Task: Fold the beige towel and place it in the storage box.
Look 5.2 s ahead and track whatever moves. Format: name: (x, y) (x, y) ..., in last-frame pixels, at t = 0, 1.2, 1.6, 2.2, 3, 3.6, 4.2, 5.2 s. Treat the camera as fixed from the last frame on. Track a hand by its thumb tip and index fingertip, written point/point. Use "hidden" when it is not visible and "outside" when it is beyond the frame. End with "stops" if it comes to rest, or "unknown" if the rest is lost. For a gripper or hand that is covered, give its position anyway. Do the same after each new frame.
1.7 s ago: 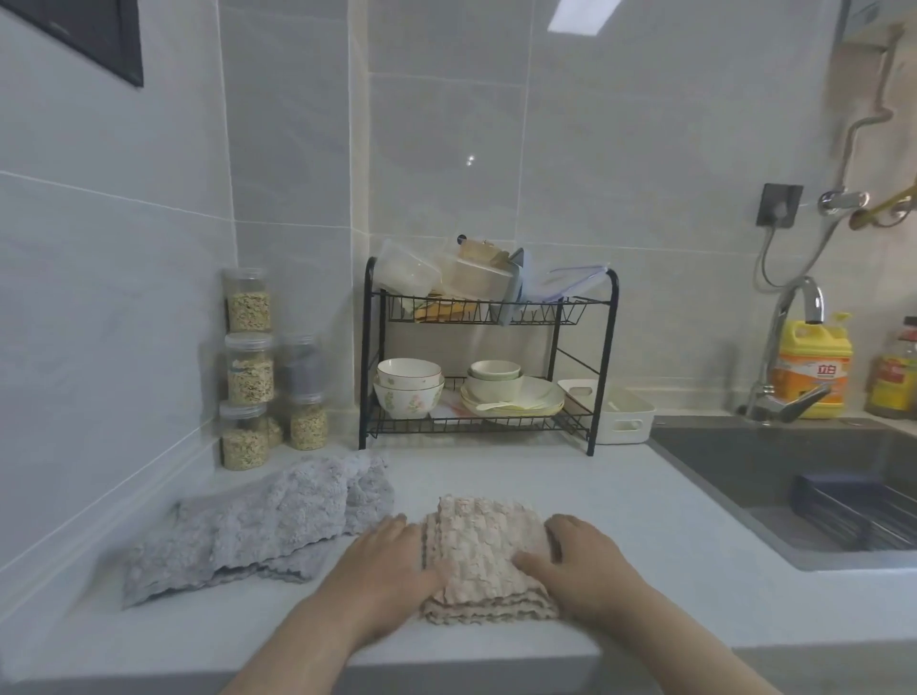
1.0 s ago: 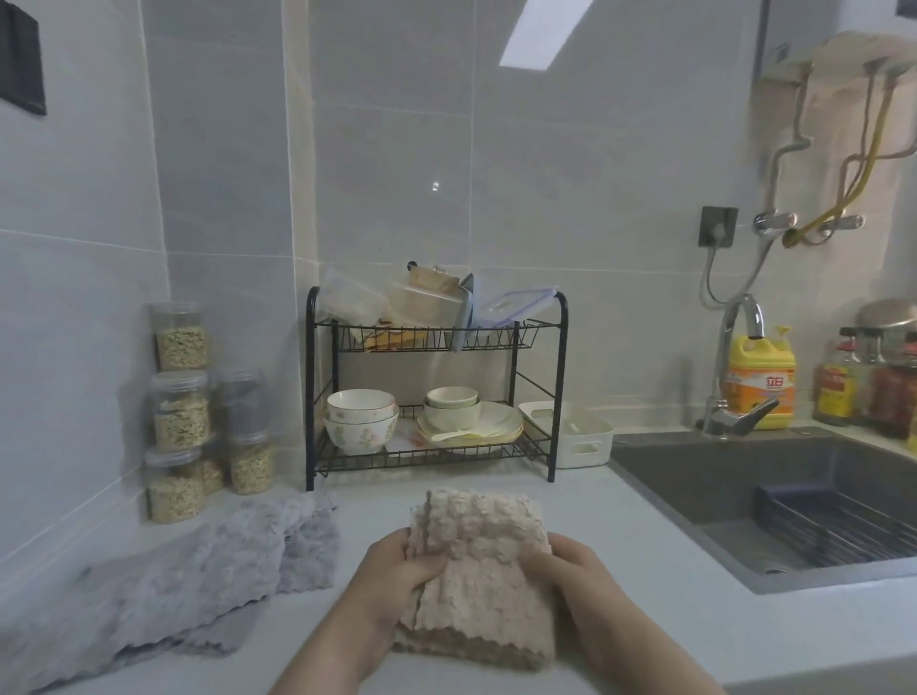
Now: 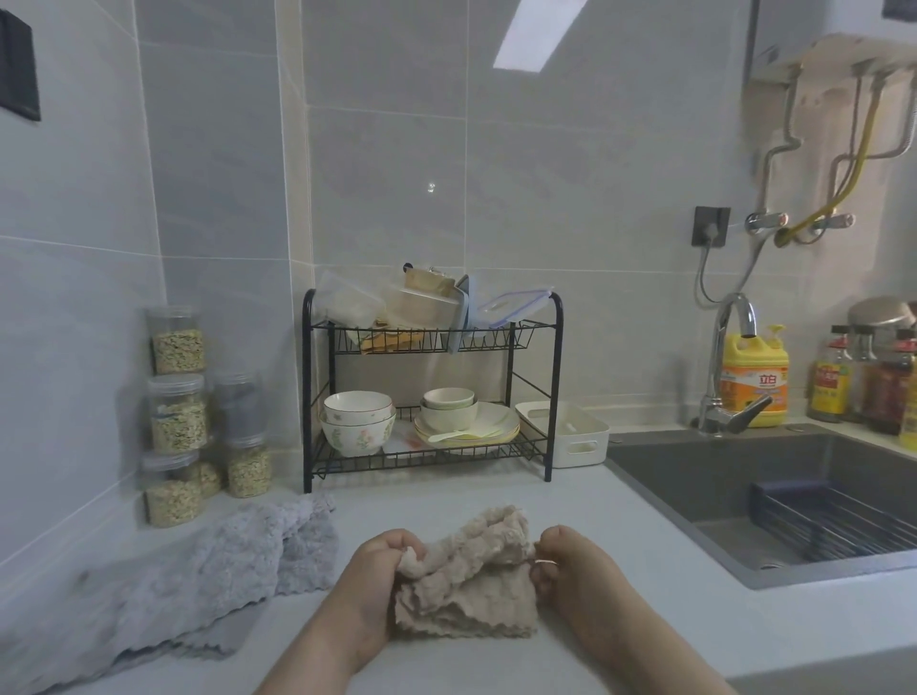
beige towel: (467, 576) (478, 571) (480, 570) (501, 438) outside hidden hidden outside
left hand: (412, 580)/(420, 564) (449, 583)/(440, 556) (448, 588)/(435, 549) (484, 443)/(476, 440) outside unknown
right hand: (538, 548)/(539, 554) (519, 587)/(520, 553) (521, 583)/(529, 550) (541, 450)/(538, 458) outside unknown

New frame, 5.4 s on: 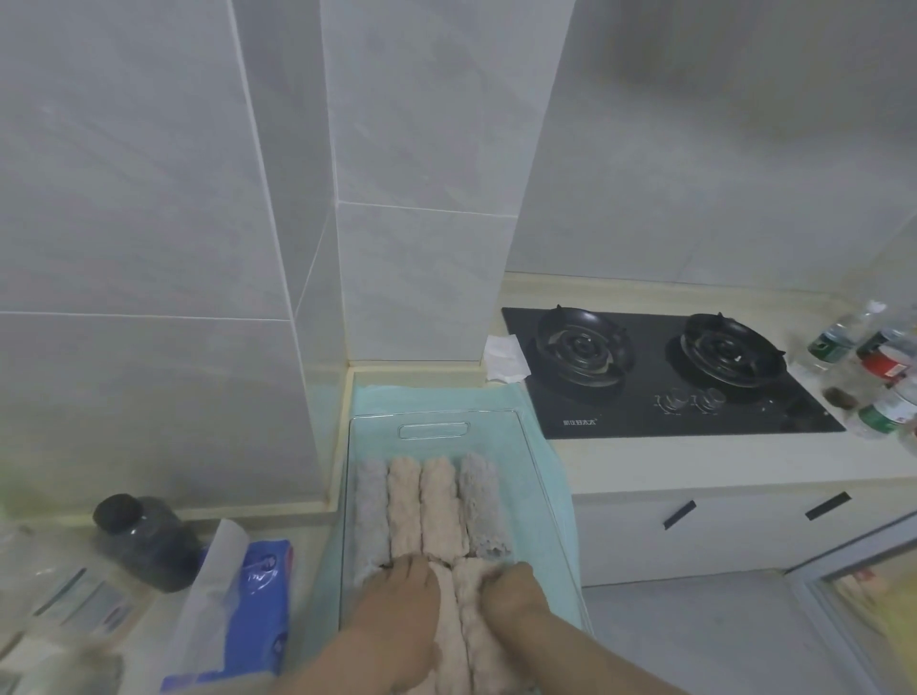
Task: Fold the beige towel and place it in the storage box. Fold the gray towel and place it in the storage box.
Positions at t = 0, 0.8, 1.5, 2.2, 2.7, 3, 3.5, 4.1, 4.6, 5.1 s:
left hand: (434, 639)/(430, 562) (446, 664)/(424, 554) (455, 647)/(428, 551) (394, 397)/(397, 366) (529, 615)/(494, 547) unknown
right hand: (500, 576)/(493, 583) (483, 603)/(471, 617) (482, 564)/(465, 591) (551, 393)/(534, 362) (685, 504)/(646, 458) outside unknown

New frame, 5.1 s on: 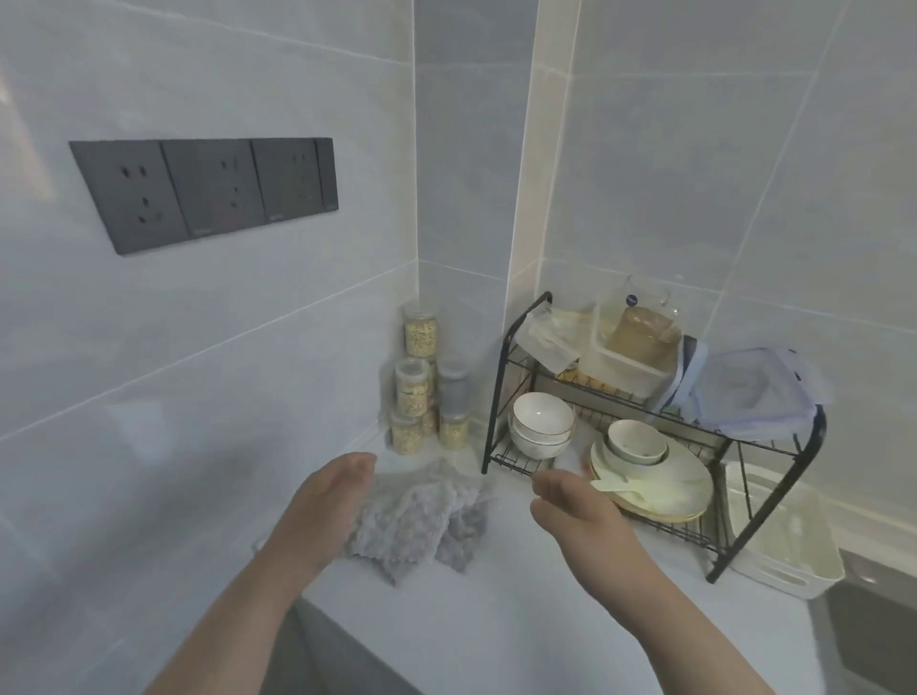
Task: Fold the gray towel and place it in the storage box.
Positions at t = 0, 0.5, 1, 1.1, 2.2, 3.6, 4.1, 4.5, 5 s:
gray towel: (401, 519) (401, 519) (402, 518) (402, 521) (378, 555) outside (576, 676) outside (550, 689)
left hand: (369, 454)/(380, 451) (384, 473)/(392, 465) (378, 513)/(377, 509) (376, 513)/(372, 512) (390, 494)/(381, 472) outside/(549, 665) (487, 585)/(492, 540) outside/(553, 612) outside/(511, 592)
right hand: (535, 501)/(528, 475) (454, 492)/(448, 477) (441, 496)/(440, 487) (442, 502)/(438, 496) (473, 532)/(461, 512) outside outside/(653, 673) outside/(655, 675) outside/(629, 661)

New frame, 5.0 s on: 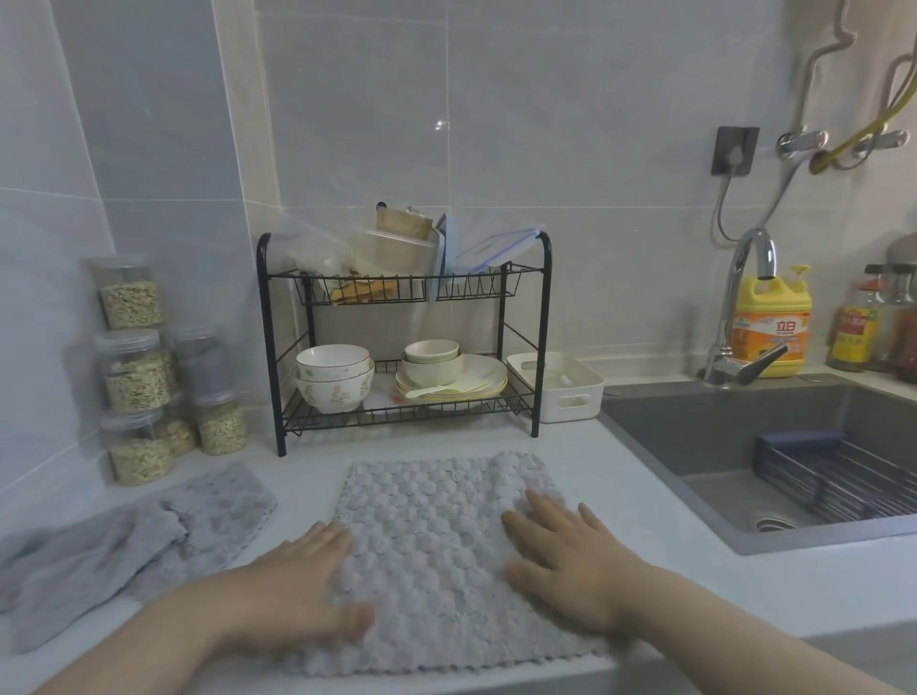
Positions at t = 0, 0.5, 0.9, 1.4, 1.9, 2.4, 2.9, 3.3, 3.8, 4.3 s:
gray towel: (444, 556) (457, 553) (444, 531) (441, 561) (433, 574) (431, 570) (444, 565) (467, 562) (418, 570) (395, 572)
left hand: (384, 619)/(361, 518) (371, 467)/(370, 472) (333, 438)/(345, 432) (313, 573)/(312, 575) (302, 620)/(288, 616) (382, 631)/(373, 521) (360, 577)/(346, 507) (357, 572)/(342, 514) (298, 566)/(299, 566) (304, 561)/(324, 551)
right hand: (508, 551)/(507, 500) (517, 455)/(520, 461) (526, 412)/(520, 406) (555, 546)/(556, 546) (569, 597)/(581, 594) (504, 537)/(502, 487) (538, 533)/(562, 533) (585, 480)/(583, 464) (422, 467)/(412, 452) (357, 492)/(378, 481)

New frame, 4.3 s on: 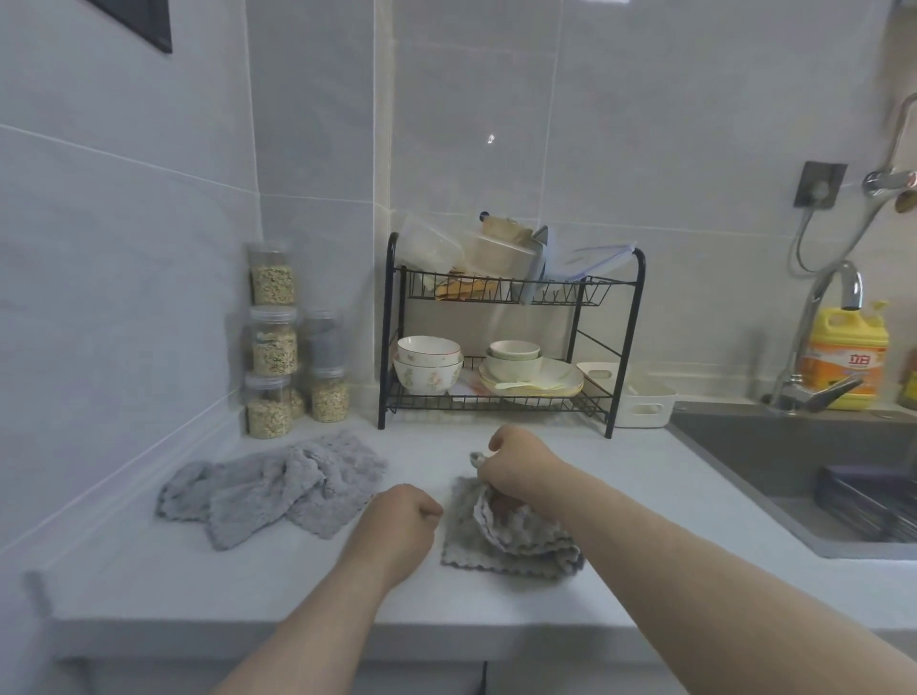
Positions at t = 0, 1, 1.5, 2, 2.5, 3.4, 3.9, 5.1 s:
gray towel: (509, 530) (500, 527) (528, 514) (556, 505) (551, 503) (554, 493) (554, 505) (550, 490)
left hand: (427, 512)/(440, 508) (469, 522)/(481, 495) (521, 508)/(475, 450) (542, 512)/(538, 488) (529, 496)/(524, 479) (515, 491)/(527, 468) (507, 490)/(525, 476) (521, 515)/(526, 484)
right hand: (479, 457)/(491, 453) (522, 520)/(531, 487) (555, 514)/(566, 480) (583, 492)/(573, 488) (576, 510)/(570, 489) (600, 520)/(579, 477) (606, 506)/(601, 497) (583, 517)/(574, 491)

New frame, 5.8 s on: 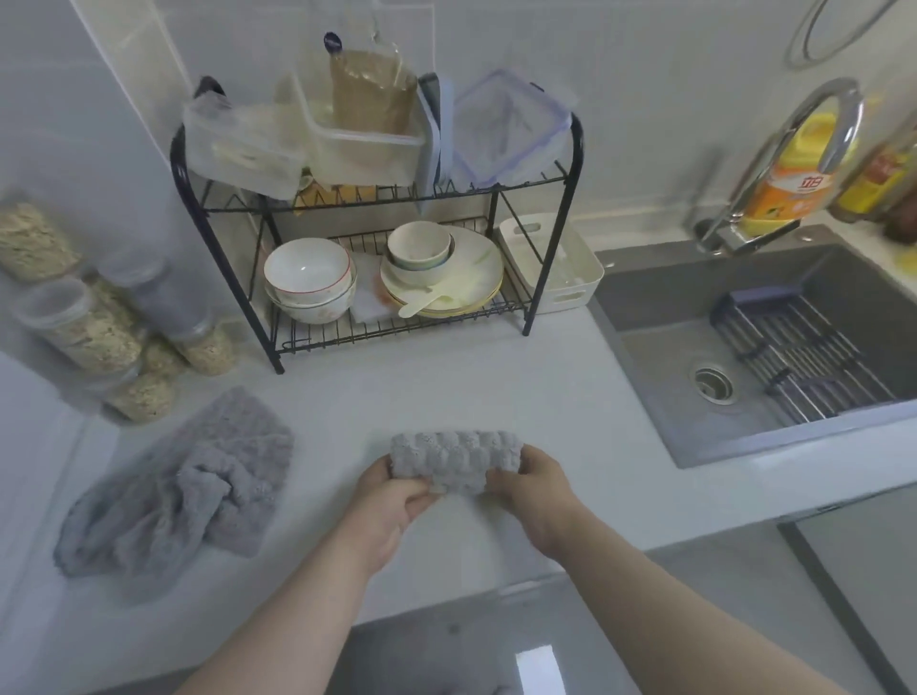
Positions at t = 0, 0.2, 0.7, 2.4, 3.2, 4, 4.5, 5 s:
gray towel: (454, 459) (519, 412) outside outside hidden hidden outside outside
left hand: (437, 482)/(441, 453) (494, 430)/(492, 397) outside outside unknown
right hand: (486, 481)/(481, 452) (555, 444)/(549, 406) outside outside unknown

